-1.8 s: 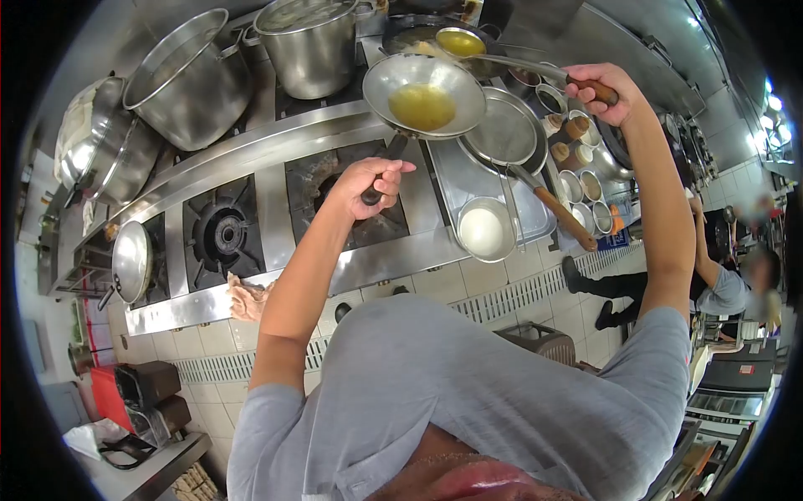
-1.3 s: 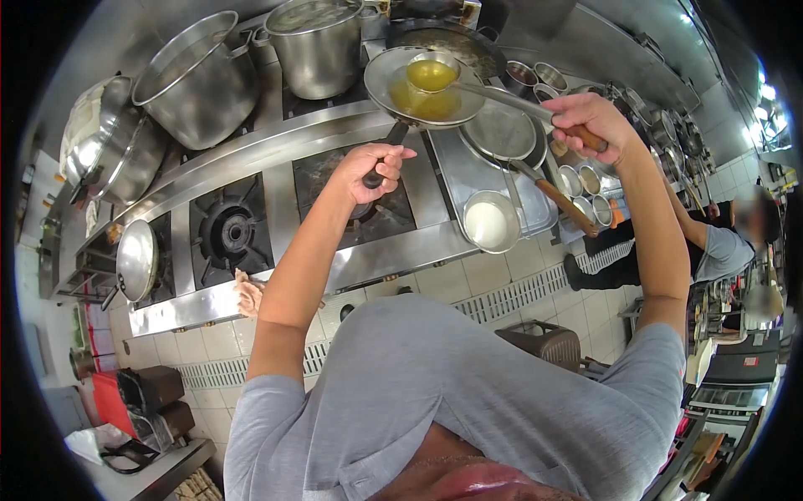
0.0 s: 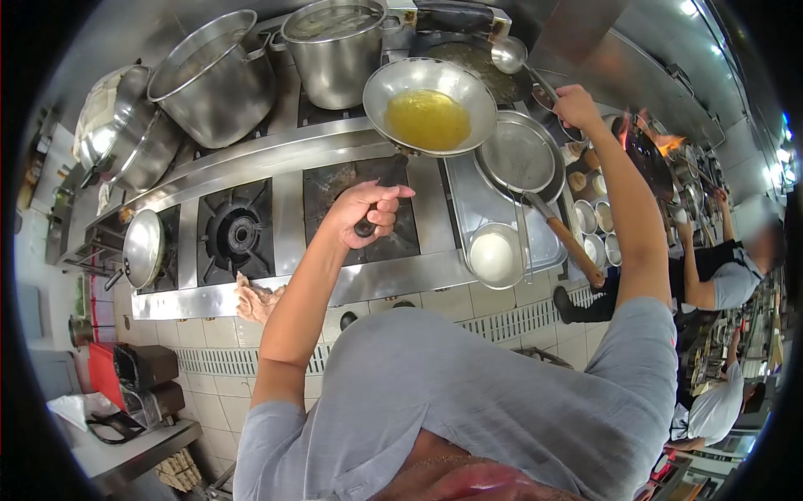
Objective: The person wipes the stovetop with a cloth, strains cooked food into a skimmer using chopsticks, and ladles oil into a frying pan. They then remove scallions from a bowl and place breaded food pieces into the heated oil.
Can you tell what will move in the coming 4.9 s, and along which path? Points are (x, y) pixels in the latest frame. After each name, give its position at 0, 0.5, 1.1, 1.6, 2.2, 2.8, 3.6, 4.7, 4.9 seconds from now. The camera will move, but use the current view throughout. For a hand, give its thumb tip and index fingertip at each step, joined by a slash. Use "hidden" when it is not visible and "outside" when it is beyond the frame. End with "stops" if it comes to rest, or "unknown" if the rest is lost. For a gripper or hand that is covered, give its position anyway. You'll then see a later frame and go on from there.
steel frying pan with black handle: (429, 108) (422, 109) (430, 116) (434, 112) (397, 143) (349, 207) stops
steel ladle with wooden handle: (533, 75) (519, 88) (538, 86) (544, 90) (469, 166) (407, 227) (414, 246) (383, 242) (386, 239)
left hand: (394, 186)/(409, 193) (394, 185)/(407, 192) (402, 187)/(411, 193) (402, 181)/(414, 187) (342, 236)/(356, 239) (314, 308)/(325, 305) (325, 298)/(335, 297) (318, 294)/(332, 293) (310, 289)/(328, 296)
right hand: (559, 106)/(558, 108) (540, 96)/(544, 97) (569, 88)/(572, 90) (599, 107)/(591, 107) (504, 245)/(498, 212) (434, 332)/(440, 297) (431, 354)/(433, 327) (390, 345)/(400, 323) (387, 340)/(398, 318)

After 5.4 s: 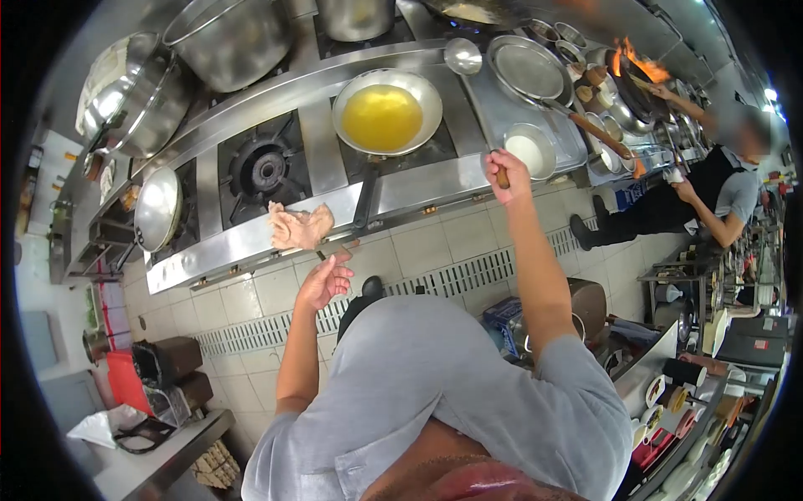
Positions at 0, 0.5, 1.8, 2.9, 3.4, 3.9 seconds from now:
steel ladle with wooden handle: (479, 115) (485, 111) (499, 119) stops
small steel bowl: hidden hidden hidden (560, 474) (559, 427) (458, 318)
bunch of scallions: hidden hidden hidden (561, 475) (565, 428) (461, 311)
breaded food piece: hidden hidden hidden (559, 468) (549, 426) (445, 322)
left hand: (331, 256)/(349, 258) (338, 263)/(353, 264) (370, 262)/(380, 269) (504, 379)/(500, 380) (540, 418)/(533, 410) (425, 326)/(412, 328)
right hand: (495, 154)/(496, 150) (488, 168)/(490, 170) (515, 205)/(541, 200) (550, 480)/(544, 477) (551, 446)/(550, 445) (492, 344)/(506, 332)

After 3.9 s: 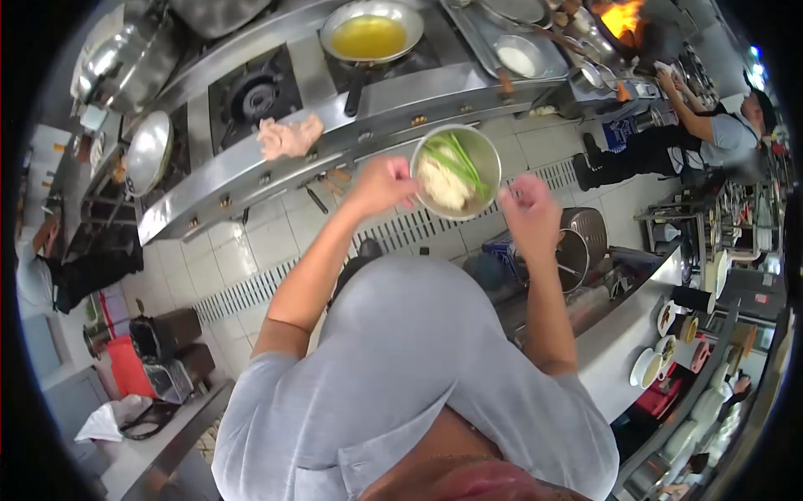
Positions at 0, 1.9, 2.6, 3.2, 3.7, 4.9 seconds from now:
small steel bowl: (455, 172) (406, 66) (336, 142) (327, 159) (337, 142) (337, 80)
single scallion piece: hidden (409, 50) (340, 119) (323, 134) (335, 118) (329, 63)
breaded food piece: (443, 183) (410, 61) (353, 130) (346, 143) (354, 127) (336, 87)
left hand: (421, 184)/(409, 188) (379, 81)/(378, 84) (307, 164)/(308, 156) (308, 184)/(306, 172) (313, 166)/(311, 156) (316, 99)/(306, 111)
right hand: (496, 196)/(508, 185) outside (511, 115)/(510, 116) (510, 104)/(506, 104) (511, 102)/(507, 103) (353, 82)/(355, 75)

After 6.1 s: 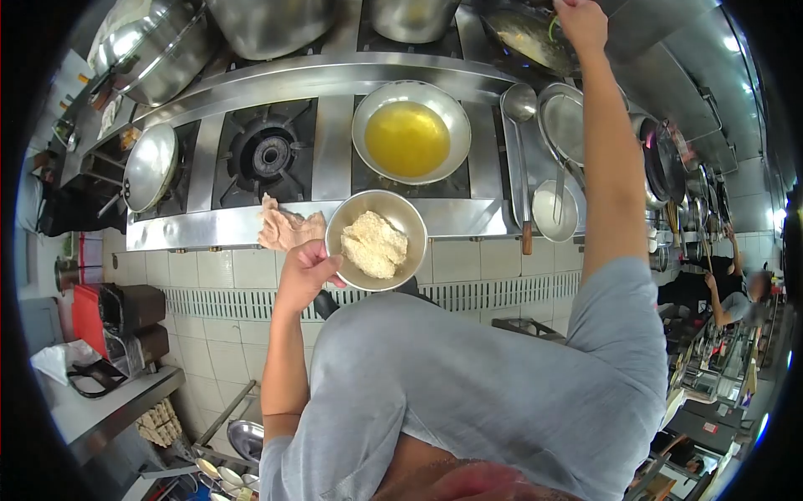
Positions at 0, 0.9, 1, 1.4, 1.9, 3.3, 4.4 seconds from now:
small steel bowl: (376, 240) (358, 260) (359, 259) (382, 236) (344, 240) (334, 255) (302, 241)
breaded food piece: (379, 239) (355, 261) (359, 257) (397, 212) (432, 124) (341, 182) (341, 182)
breaded food piece: hidden hidden (357, 267) (378, 240) (344, 246) (320, 260) (396, 135)
left hand: (341, 256)/(335, 264) (326, 266)/(314, 274) (329, 264)/(318, 271) (348, 239)/(344, 245) (313, 253)/(309, 260) (301, 268)/(293, 273) (275, 256)/(270, 266)
right hand: outside (381, 268)/(381, 261) (384, 262)/(384, 254) (408, 206)/(412, 195) (430, 116)/(432, 108) (312, 284)/(314, 272) (387, 136)/(393, 125)

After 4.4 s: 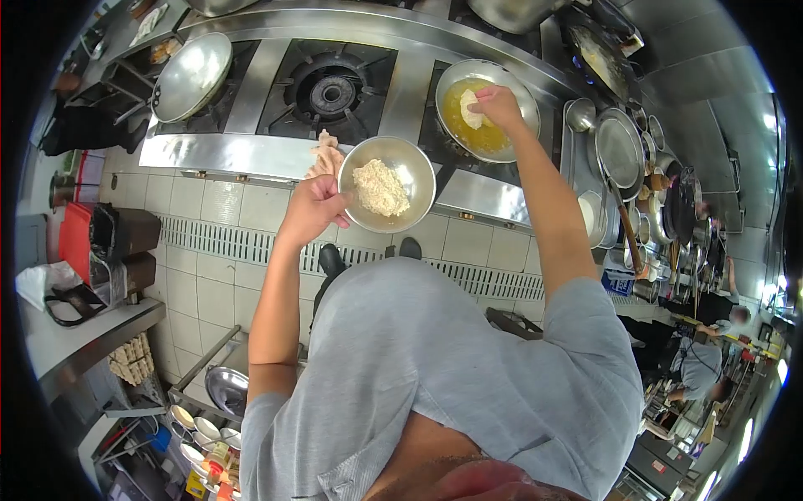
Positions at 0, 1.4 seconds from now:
small steel bowl: (386, 184) (425, 207)
breaded food piece: (380, 188) (415, 212)
left hand: (351, 194)/(341, 203) (392, 208)/(380, 214)
right hand: (471, 108)/(476, 99) (426, 212)/(425, 200)

